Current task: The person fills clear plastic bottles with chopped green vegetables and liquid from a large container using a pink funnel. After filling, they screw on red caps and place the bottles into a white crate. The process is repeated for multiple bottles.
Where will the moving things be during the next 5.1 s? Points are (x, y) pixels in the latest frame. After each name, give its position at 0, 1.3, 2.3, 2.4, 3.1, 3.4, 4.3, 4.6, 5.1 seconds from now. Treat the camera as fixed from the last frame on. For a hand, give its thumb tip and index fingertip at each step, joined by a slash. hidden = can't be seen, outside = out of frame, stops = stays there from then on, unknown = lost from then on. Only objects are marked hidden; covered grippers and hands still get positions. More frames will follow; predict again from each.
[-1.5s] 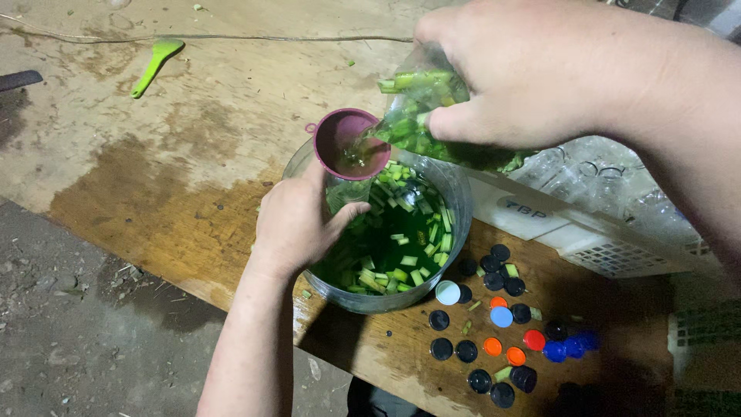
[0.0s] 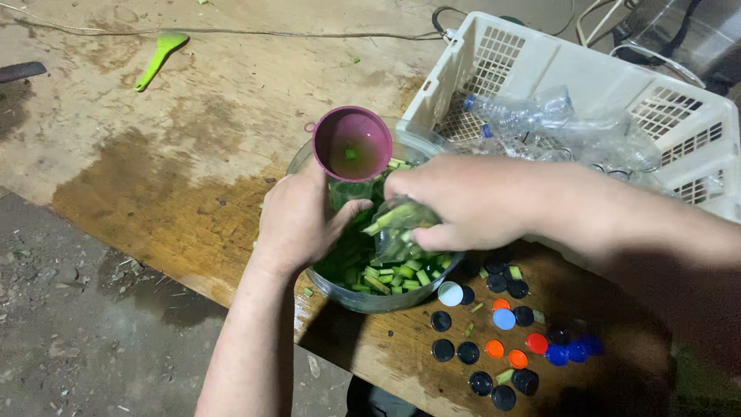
clear plastic scoop cup: (405, 229) (400, 238) (443, 116) (434, 113) (428, 103) (427, 98) (424, 92) (417, 89) (428, 85)
left hand: (366, 207)/(343, 150) (369, 206)/(342, 145) (370, 203)/(340, 146) (370, 203)/(341, 144) (370, 206)/(341, 141) (370, 208)/(341, 144) (369, 209)/(338, 139) stops
right hand: (412, 244)/(397, 209) (424, 261)/(393, 223) (465, 145)/(439, 84) (459, 140)/(437, 77) (458, 127)/(445, 68) (458, 123)/(441, 64) (456, 109)/(429, 65) (450, 105)/(435, 66) (461, 108)/(427, 56)

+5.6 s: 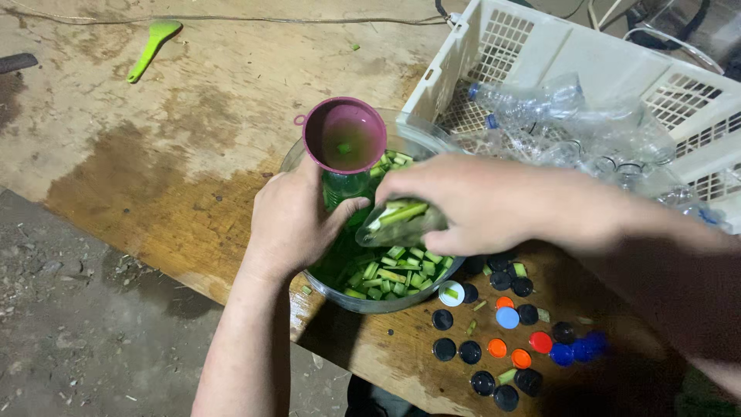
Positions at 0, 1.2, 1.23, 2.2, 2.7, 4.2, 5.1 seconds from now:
pink funnel: (344, 136) (355, 147) (355, 147) (408, 130) (415, 156) (416, 174) (402, 140)
clear plastic scoop cup: (401, 222) (415, 240) stops
left hand: (364, 205)/(334, 141) (364, 210)/(340, 146) (364, 210)/(341, 146) (366, 208)/(338, 152) stops
right hand: (429, 243)/(383, 204) (361, 192)/(364, 158) (361, 190)/(367, 159) (380, 164)/(410, 100) (403, 183)/(420, 121) (396, 205)/(420, 189) (380, 176)/(408, 136)

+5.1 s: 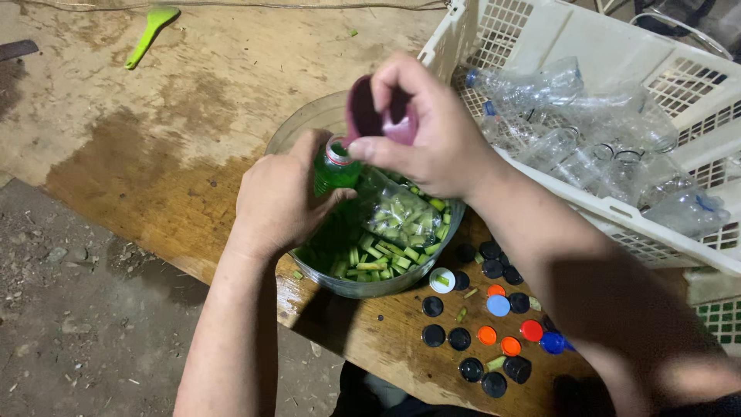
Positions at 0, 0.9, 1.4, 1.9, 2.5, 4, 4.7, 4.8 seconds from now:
pink funnel: (380, 114) (328, 109) (300, 92) (349, 122) (355, 122) (346, 118) (384, 113) (381, 117)
clear plastic scoop cup: (399, 213) (376, 211) (376, 179) (399, 101) (351, 86) (384, 238) stops
plastic bottle of green liquid with red neck ring: (336, 174) (325, 170) (322, 156) (331, 173) (333, 173) (333, 172) (342, 177) (344, 178)
left hand: (352, 192)/(324, 137) (344, 181)/(306, 118) (344, 172)/(301, 114) (353, 191)/(325, 123) (352, 193)/(323, 125) (354, 189)/(323, 124) (343, 202)/(354, 146) (343, 200)/(357, 146)
right hand: (358, 150)/(387, 110) (396, 237)/(384, 189) (393, 209)/(384, 146) (423, 135)/(414, 46) (414, 92)/(364, 39) (377, 184)/(384, 122) (407, 149)/(409, 127) (404, 152)/(407, 129)

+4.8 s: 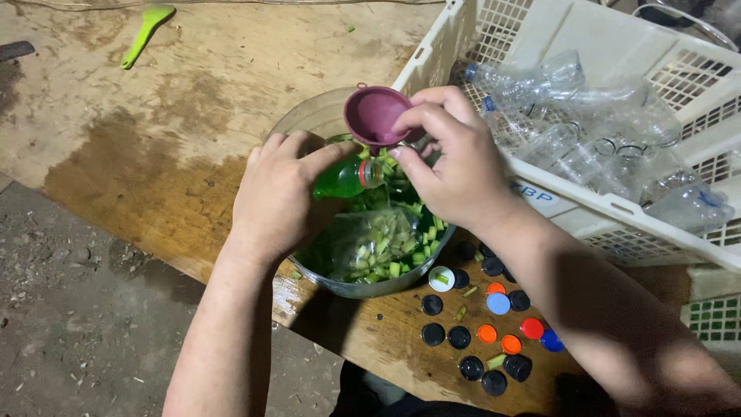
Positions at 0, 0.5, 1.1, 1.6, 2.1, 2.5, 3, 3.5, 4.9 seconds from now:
pink funnel: (377, 116) (377, 124) (406, 159) stops
plastic bottle of green liquid with red neck ring: (339, 180) (338, 171) (327, 140) (548, 348) (592, 389) (632, 398) outside outside outside
red bottle cap: (531, 328) (531, 328) (531, 328) (531, 328) (588, 331) (730, 411) outside outside outside
left hand: (339, 202)/(351, 146) (355, 195)/(343, 133) (351, 166)/(305, 89) (536, 376)/(527, 264) (589, 403)/(601, 342) (619, 410)/(643, 356) outside/(683, 414) outside outside
right hand: (399, 152)/(402, 129) (394, 158)/(398, 129) (497, 187)/(517, 157) (548, 318)/(564, 301) (576, 343)/(587, 318) outside/(726, 383) outside outside outside

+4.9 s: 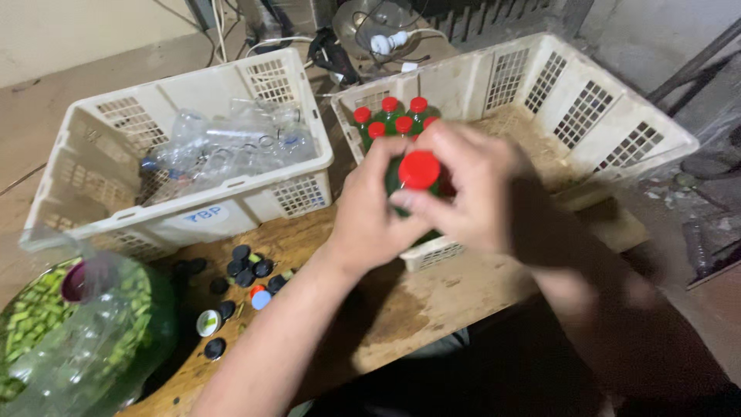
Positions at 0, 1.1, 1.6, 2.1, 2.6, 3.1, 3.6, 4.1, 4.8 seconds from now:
plastic bottle of green liquid with red neck ring: (411, 189) (452, 105) (458, 135) (453, 148) (455, 150) (455, 150) (455, 150) hidden hidden
red bottle cap: (419, 170) (452, 78) (463, 113) (456, 134) (459, 138) (459, 138) (459, 138) hidden hidden
green-filled bottle with orange cap: hidden (469, 149) (505, 112) (476, 158) (470, 168) (470, 168) (470, 168) hidden hidden
left hand: (439, 205)/(413, 150) (470, 115)/(451, 71) (461, 149)/(459, 105) (453, 156)/(452, 128) (449, 150)/(459, 124) (460, 115)/(451, 116) (403, 106)/(403, 67) (212, 123)/(207, 110) (224, 188)/(220, 179)
right hand: (400, 199)/(422, 162) (472, 135)/(483, 123) (504, 92)/(520, 81) (471, 161)/(476, 142) (473, 178)/(471, 147) (472, 158)/(480, 142) (459, 117)/(468, 108) (284, 148)/(283, 121) (274, 169)/(259, 135)

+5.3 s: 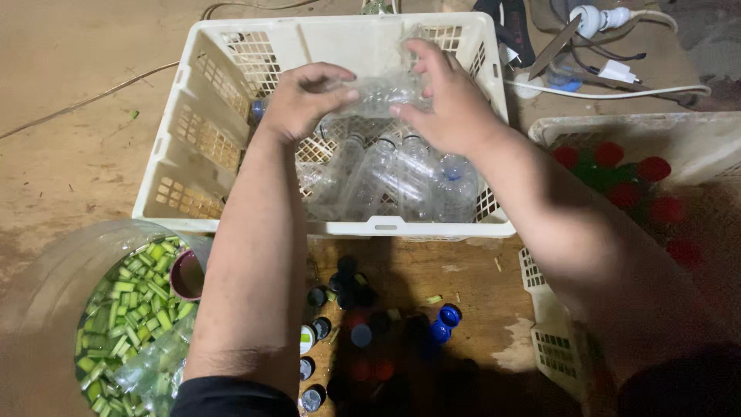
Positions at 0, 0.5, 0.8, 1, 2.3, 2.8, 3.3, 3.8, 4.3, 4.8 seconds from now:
pink funnel: (190, 276) (190, 276) (190, 276) (190, 276) (161, 301) (34, 312) outside outside (28, 295) outside
clear plastic scoop cup: (156, 361) (156, 361) (156, 361) (156, 361) (156, 361) (156, 361) (156, 361) (152, 377) (148, 375) (144, 373)
empty clear bottle with orange neck ring: (376, 95) (360, 69) (300, 36) (290, 113) outside (45, 336) (46, 351) outside (16, 364) (10, 355)
left hand: (354, 95)/(349, 75) (366, 90)/(368, 64) (340, 55)/(312, 10) (330, 132)/(281, 84) (34, 326)/outside (91, 338)/(17, 306) (92, 347)/(26, 312) (42, 351)/outside (66, 351)/outside (60, 348)/outside
right hand: (395, 115)/(405, 51) (382, 113)/(384, 73) (383, 117)/(381, 78) (379, 126)/(377, 86) (141, 293)/(131, 286) outside outside (195, 387)/(165, 326) (240, 321)/(221, 293) (197, 374)/(159, 333)

